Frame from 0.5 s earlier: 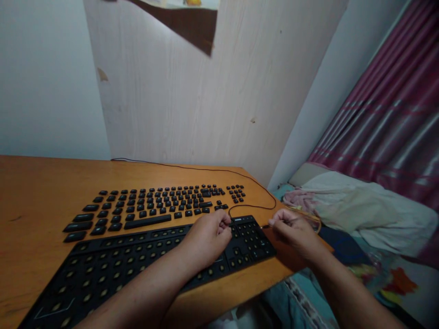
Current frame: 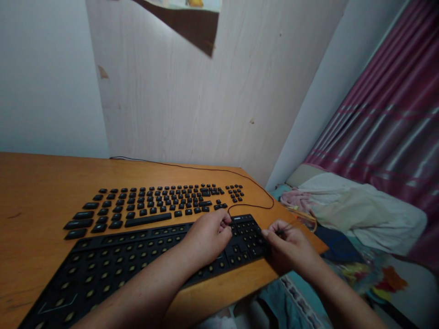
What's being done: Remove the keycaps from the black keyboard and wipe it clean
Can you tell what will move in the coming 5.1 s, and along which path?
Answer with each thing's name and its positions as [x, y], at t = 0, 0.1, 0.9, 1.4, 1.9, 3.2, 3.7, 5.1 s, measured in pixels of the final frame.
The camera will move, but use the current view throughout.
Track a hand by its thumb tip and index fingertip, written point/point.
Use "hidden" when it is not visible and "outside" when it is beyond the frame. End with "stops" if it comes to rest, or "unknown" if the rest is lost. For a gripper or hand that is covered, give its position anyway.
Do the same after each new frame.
black wire keycap puller: [279, 234] [278, 234] [281, 235] [286, 233] [260, 226] hidden [254, 198] [266, 194]
small black keycap: hidden hidden [262, 240] [262, 237] [236, 226] hidden [245, 197] [245, 198]
left hand: [227, 229]/[231, 228] [227, 230]/[231, 228] [228, 234]/[231, 231] [229, 235]/[232, 232] [237, 232]/[240, 226] [231, 218]/[228, 214] [230, 219]/[229, 218] [232, 222]/[231, 222]
right hand: [264, 231]/[271, 238] [261, 232]/[269, 238] [266, 231]/[272, 242] [271, 226]/[276, 237] [245, 220]/[246, 231] unknown

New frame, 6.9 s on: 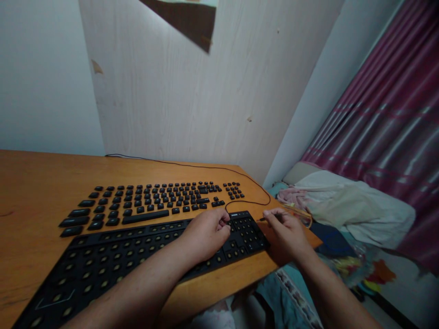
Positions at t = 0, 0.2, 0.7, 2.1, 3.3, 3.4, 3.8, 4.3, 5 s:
black wire keycap puller: [276, 218] [277, 216] [272, 218] [266, 221] [273, 223] [273, 223] [279, 219] [261, 215] [253, 224]
long black keycap: hidden hidden hidden hidden [257, 227] [257, 227] [258, 224] [235, 219] [222, 210]
left hand: [227, 228]/[231, 227] [227, 228]/[230, 227] [227, 228]/[230, 227] [228, 230]/[229, 228] [228, 236]/[231, 232] [228, 236]/[232, 231] [229, 238]/[232, 233] [234, 223]/[237, 218] [226, 208]/[226, 211]
right hand: [265, 212]/[265, 220] [266, 211]/[267, 221] [260, 215]/[262, 222] [256, 219]/[259, 226] [264, 220]/[266, 225] [263, 220]/[266, 226] [269, 214]/[273, 219] [250, 213]/[250, 220] [243, 222]/[238, 218]

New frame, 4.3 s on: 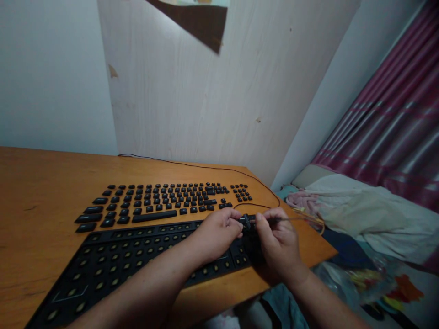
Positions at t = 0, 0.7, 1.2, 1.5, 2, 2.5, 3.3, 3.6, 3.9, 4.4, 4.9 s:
black wire keycap puller: [272, 220] [263, 229] [255, 226] [257, 220] [267, 195] [268, 194] [270, 191] [279, 190] [286, 199] [299, 231] [290, 240]
long black keycap: [246, 223] [231, 213] [239, 216] [242, 210] [259, 193] stops
left hand: [243, 227]/[246, 222] [235, 211]/[235, 214] [242, 216]/[242, 217] [239, 217]/[238, 211] [238, 218]/[236, 214] [239, 220]/[237, 218] [239, 220]/[238, 218] [239, 221]/[238, 220] [240, 222]/[238, 220] [240, 228]/[240, 227] [240, 230]/[239, 229]
right hand: [260, 217]/[260, 224] [252, 226]/[248, 222] [241, 225]/[242, 222] [244, 218]/[245, 218] [258, 197]/[263, 202] [255, 196]/[260, 200] [263, 188]/[263, 192] [270, 186]/[270, 190] [275, 196]/[277, 197] [290, 227]/[291, 233] [279, 242]/[277, 240]

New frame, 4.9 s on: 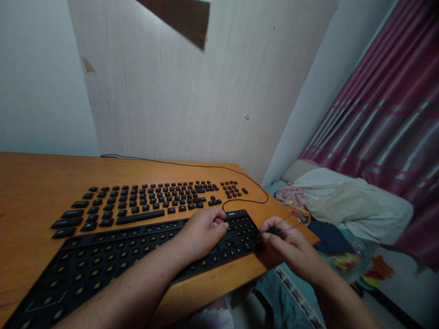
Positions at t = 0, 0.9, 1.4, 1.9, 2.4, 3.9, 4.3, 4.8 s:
black wire keycap puller: [274, 231] [259, 228] [261, 229] [261, 233] [261, 233] [269, 248] [266, 230] [270, 217]
wide black keycap: hidden hidden hidden hidden hidden [248, 249] [250, 244] [246, 228]
left hand: [227, 226]/[227, 224] [228, 228]/[229, 226] [228, 231]/[229, 226] [228, 233]/[229, 228] [228, 233]/[229, 229] [238, 261]/[234, 236] [237, 262]/[234, 236] [239, 252]/[236, 233]
right hand: [264, 234]/[262, 232] [253, 236]/[251, 235] [256, 238]/[251, 236] [257, 240]/[252, 241] [255, 240]/[251, 240] [261, 254]/[256, 251] [257, 235]/[258, 236] [259, 221]/[260, 220]

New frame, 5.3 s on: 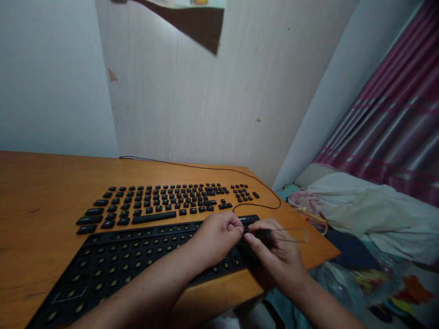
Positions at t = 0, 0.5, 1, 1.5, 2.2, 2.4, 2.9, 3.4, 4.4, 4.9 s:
black wire keycap puller: [263, 236] [264, 236] [271, 228] [268, 208] [274, 221] [274, 224] [282, 229] [285, 219] [260, 205] [257, 206]
wide black keycap: [245, 229] [243, 232] [240, 227] hidden hidden hidden hidden hidden [247, 204] [245, 206]
left hand: [242, 230]/[243, 234] [239, 232]/[239, 235] [234, 227]/[235, 227] [232, 223]/[233, 222] [229, 218]/[230, 221] [223, 215]/[225, 218] [221, 215]/[222, 217] [223, 215]/[224, 216] [229, 216]/[228, 211] [228, 218]/[228, 214]
right hand: [252, 237]/[250, 232] [252, 236]/[251, 235] [258, 225]/[258, 223] [265, 209]/[259, 206] [270, 223]/[265, 222] [273, 228]/[266, 227] [272, 234]/[272, 237] [272, 219]/[271, 221] [252, 207]/[250, 205] [251, 208]/[247, 206]

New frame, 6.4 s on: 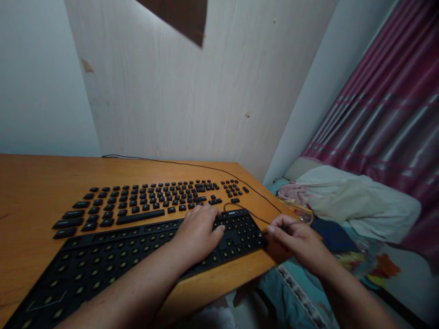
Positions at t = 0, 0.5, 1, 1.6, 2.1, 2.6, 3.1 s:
black wire keycap puller: [283, 231] [278, 233] [273, 234] [280, 237] [285, 209] [256, 189] [261, 187]
small black keycap: [261, 241] [261, 241] [258, 240] [260, 243] [264, 214] [246, 199] [247, 195]
left hand: [222, 227]/[221, 220] [222, 228]/[221, 222] [222, 229]/[221, 222] [226, 236]/[222, 225] stops
right hand: [269, 228]/[273, 234] [264, 232]/[268, 240] [259, 233]/[264, 239] [266, 232]/[271, 240] [271, 206]/[275, 213] [248, 192]/[252, 197] [251, 187]/[254, 191]

